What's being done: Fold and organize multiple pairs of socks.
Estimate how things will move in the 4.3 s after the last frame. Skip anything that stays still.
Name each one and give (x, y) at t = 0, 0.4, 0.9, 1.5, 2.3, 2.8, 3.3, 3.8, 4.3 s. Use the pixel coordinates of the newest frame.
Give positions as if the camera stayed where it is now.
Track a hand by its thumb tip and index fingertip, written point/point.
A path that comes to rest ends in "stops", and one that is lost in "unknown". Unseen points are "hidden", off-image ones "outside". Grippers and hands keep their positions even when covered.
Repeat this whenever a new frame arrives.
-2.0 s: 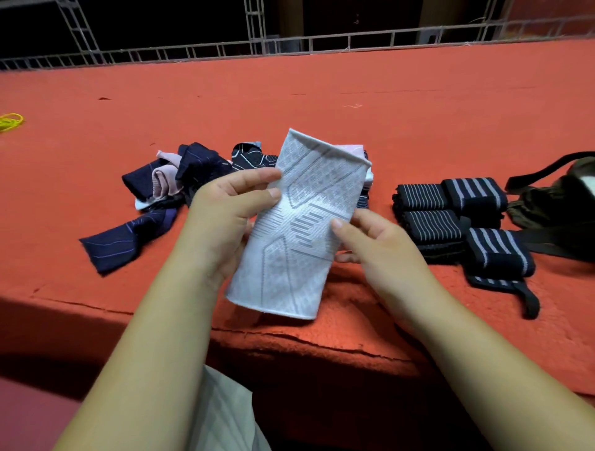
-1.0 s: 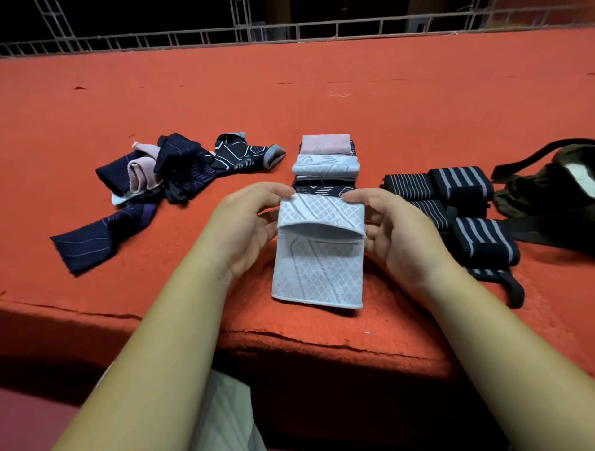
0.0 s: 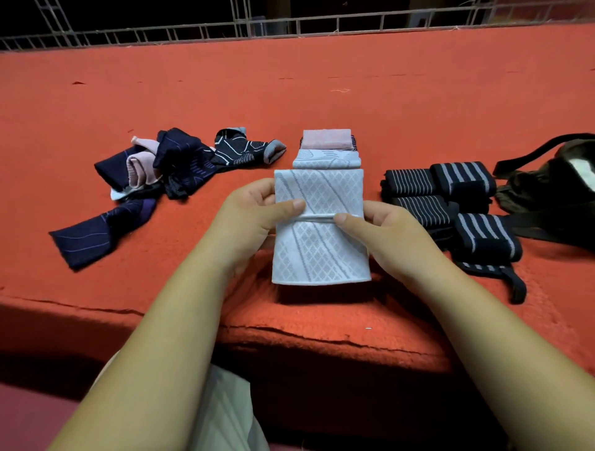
light gray patterned sock: (319, 226) (324, 215) (325, 215) (319, 203) (324, 193) (323, 194) (311, 180) stops
navy sock with purple lines: (100, 232) (100, 232) (100, 232) (100, 232) (100, 232) (100, 232) (100, 232) (61, 240) (160, 206)
left hand: (300, 209)/(303, 193) (292, 217)/(298, 187) (273, 198)/(297, 184) (300, 201)/(270, 185) (296, 195)/(298, 185) (295, 199)/(295, 182) (258, 205)/(262, 198) (127, 236)/(131, 224) (144, 220)/(158, 209)
right hand: (341, 216)/(333, 214) (348, 212)/(339, 199) (369, 187)/(344, 199) (344, 209)/(341, 200) (349, 207)/(341, 194) (348, 217)/(341, 188) (309, 221)/(301, 215) (200, 235)/(192, 236) (211, 242)/(203, 198)

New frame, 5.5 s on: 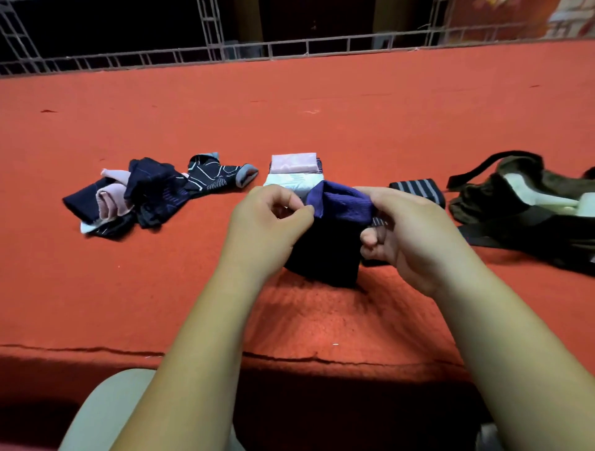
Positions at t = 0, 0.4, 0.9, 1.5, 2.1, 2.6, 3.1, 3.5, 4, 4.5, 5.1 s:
navy sock with purple lines: (330, 232) (333, 236) (336, 238) (327, 229) (348, 260) (330, 263) (334, 278) (335, 273) (331, 267) (329, 252) (331, 249)
left hand: (307, 211)/(300, 215) (303, 215)/(293, 215) (303, 212)/(317, 199) (303, 193)/(302, 196) (303, 222)/(313, 222) (297, 225)/(300, 217) (281, 244)/(305, 235) (319, 249)/(305, 229) (308, 233)/(308, 222) (305, 246)/(311, 220) (294, 223)/(309, 220)
right hand: (370, 203)/(344, 198) (377, 204)/(356, 198) (386, 209)/(367, 204) (377, 188)/(365, 201) (370, 195)/(354, 208) (356, 237)/(349, 230) (374, 242)/(353, 232) (352, 243)/(346, 231) (346, 250)/(341, 235) (353, 243)/(342, 223) (355, 237)/(352, 222)

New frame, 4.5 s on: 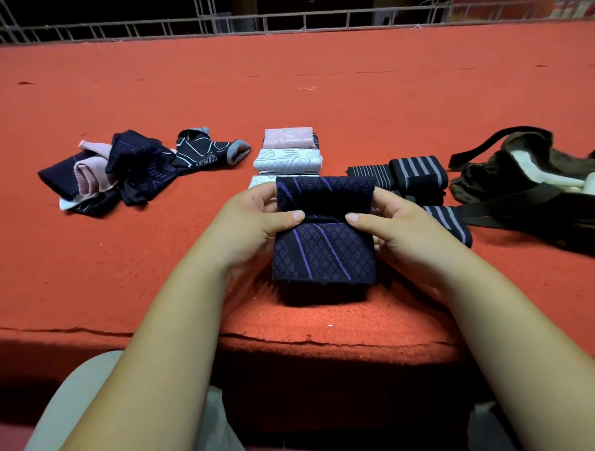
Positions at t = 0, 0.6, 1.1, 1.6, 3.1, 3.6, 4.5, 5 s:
navy sock with purple lines: (324, 230) (327, 226) (319, 222) (289, 175) (282, 176) stops
navy sock with purple lines: (140, 165) (140, 165) (140, 165) (140, 165) (140, 165) (140, 165) (172, 125) (271, 208)
left hand: (299, 222)/(306, 196) (287, 197)/(304, 194) (303, 228)/(293, 209) (254, 164)/(252, 152) (125, 209)/(137, 196) (110, 197)/(120, 195) (92, 114)/(118, 86) (233, 121)/(242, 84)
right hand: (351, 219)/(339, 198) (353, 213)/(350, 197) (340, 224)/(350, 180) (326, 171)/(315, 160) (180, 198)/(170, 202) (182, 219)/(176, 210) (188, 175)/(184, 170) (268, 179)/(270, 185)

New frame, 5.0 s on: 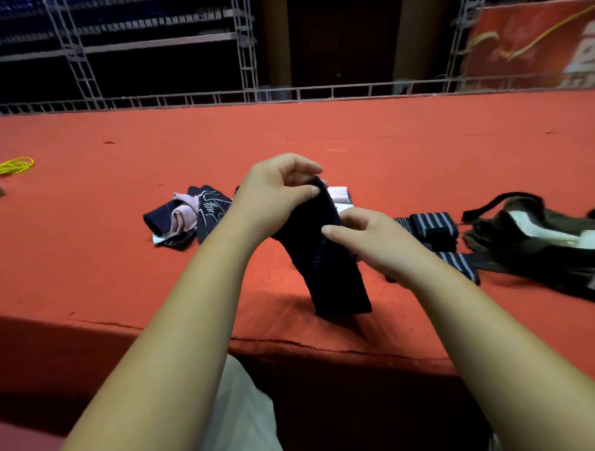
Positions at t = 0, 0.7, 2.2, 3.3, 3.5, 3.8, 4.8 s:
navy sock with purple lines: (323, 249) (372, 255) (371, 255) (368, 249) (370, 249) (360, 249) (327, 215)
left hand: (311, 194)/(319, 174) (357, 232)/(362, 221) (357, 241)/(360, 232) (330, 246)/(349, 234) (343, 234)/(351, 233) (346, 253)/(328, 233) (308, 218)/(314, 211)
right hand: (330, 230)/(330, 233) (399, 227)/(390, 225) (394, 239)/(388, 228) (398, 252)/(382, 234) (398, 233)/(383, 238) (380, 254)/(378, 248) (346, 215)/(336, 207)

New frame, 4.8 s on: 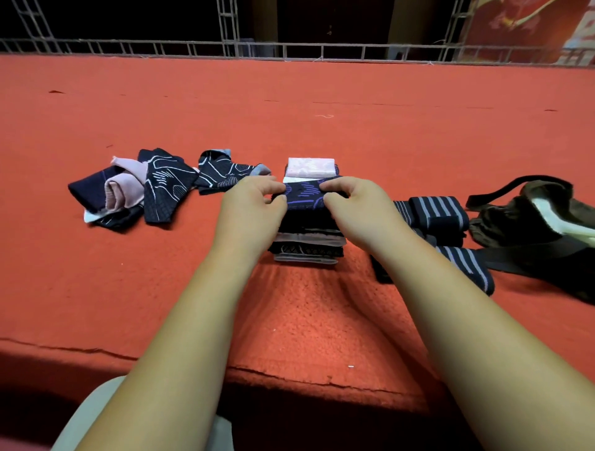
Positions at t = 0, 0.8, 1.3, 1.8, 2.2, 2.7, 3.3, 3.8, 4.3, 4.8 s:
navy sock with purple lines: (306, 196) (300, 283) (284, 280) (294, 290) stops
black sock with white lines: (166, 184) (166, 184) (166, 184) (166, 184) (166, 184) (202, 215) (294, 229) (353, 244) (365, 268) (356, 264)
left hand: (281, 197)/(289, 188) (284, 276)/(277, 276) (270, 262)/(263, 267) (174, 239)/(177, 227) (163, 228)/(162, 205) (144, 177)/(155, 169) (250, 211)/(262, 206) (325, 216)/(337, 203) (316, 223)/(346, 217) (341, 242)/(341, 216)
right hand: (331, 195)/(319, 184) (325, 274)/(313, 274) (309, 259)/(305, 269) (202, 239)/(197, 245) (203, 258)/(199, 248) (190, 204)/(194, 190) (311, 189)/(309, 198) (400, 226)/(394, 213) (438, 223)/(414, 227) (380, 250)/(390, 219)

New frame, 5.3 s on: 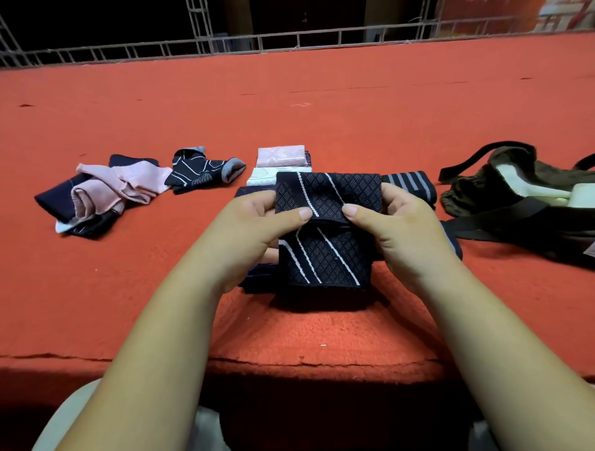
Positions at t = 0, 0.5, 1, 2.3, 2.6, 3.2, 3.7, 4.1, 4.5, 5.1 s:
black sock with white lines: (325, 229) (320, 222) (320, 230) (270, 256) (267, 263) (212, 264) stops
pink sock: (94, 199) (94, 199) (94, 199) (94, 199) (94, 199) (94, 199) (94, 199) (83, 196) (89, 189) (212, 203)
left hand: (306, 213)/(311, 208) (285, 217)/(293, 195) (278, 200)/(298, 198) (258, 255)/(248, 255) (261, 258)/(251, 258) (152, 221)/(158, 229) (63, 240)/(75, 240) (59, 235)/(64, 234) (75, 227)/(67, 213) (162, 192)/(176, 182)
right hand: (348, 210)/(348, 193) (347, 217)/(338, 197) (379, 225)/(335, 211) (303, 247)/(294, 251) (297, 252)/(290, 258) (186, 217)/(181, 224) (114, 218)/(97, 211) (99, 225)/(73, 207) (109, 191)/(83, 181) (214, 198)/(214, 166)

